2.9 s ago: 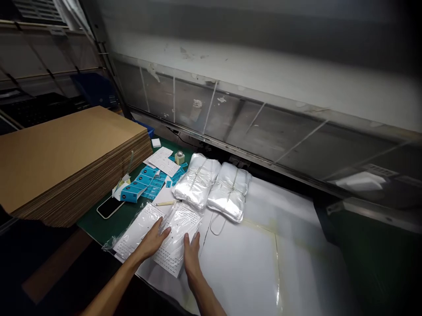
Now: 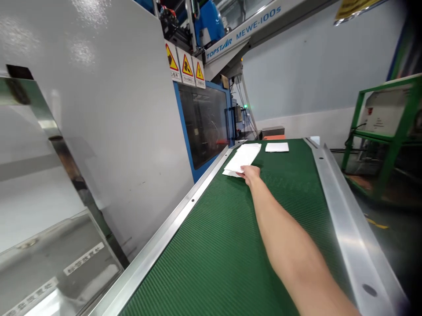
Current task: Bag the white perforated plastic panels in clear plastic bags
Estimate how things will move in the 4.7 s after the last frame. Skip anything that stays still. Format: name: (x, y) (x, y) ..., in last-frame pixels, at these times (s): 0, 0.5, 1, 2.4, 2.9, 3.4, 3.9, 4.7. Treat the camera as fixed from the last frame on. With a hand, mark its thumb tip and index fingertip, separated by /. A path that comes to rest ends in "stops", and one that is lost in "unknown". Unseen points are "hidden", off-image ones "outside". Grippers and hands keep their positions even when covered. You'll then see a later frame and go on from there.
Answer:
stack of white perforated plastic panels: (238, 165) (201, 234) hidden hidden hidden hidden hidden hidden

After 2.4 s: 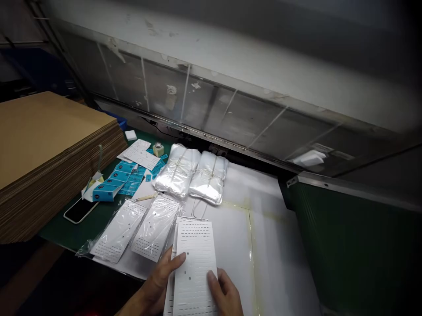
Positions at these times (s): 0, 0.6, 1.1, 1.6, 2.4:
stack of white perforated plastic panels: (194, 266) (206, 264) (236, 254) (240, 257) (231, 232)
clear plastic bag: hidden hidden hidden (218, 183) (222, 219)
left hand: (186, 253)/(190, 239) (201, 248)/(201, 243) (222, 198)/(219, 195) (222, 191)/(219, 192) (224, 223)/(222, 226)
right hand: (208, 274)/(202, 277) (219, 273)/(216, 261) (239, 272)/(239, 263) (248, 268)/(254, 260) (229, 236)/(221, 237)

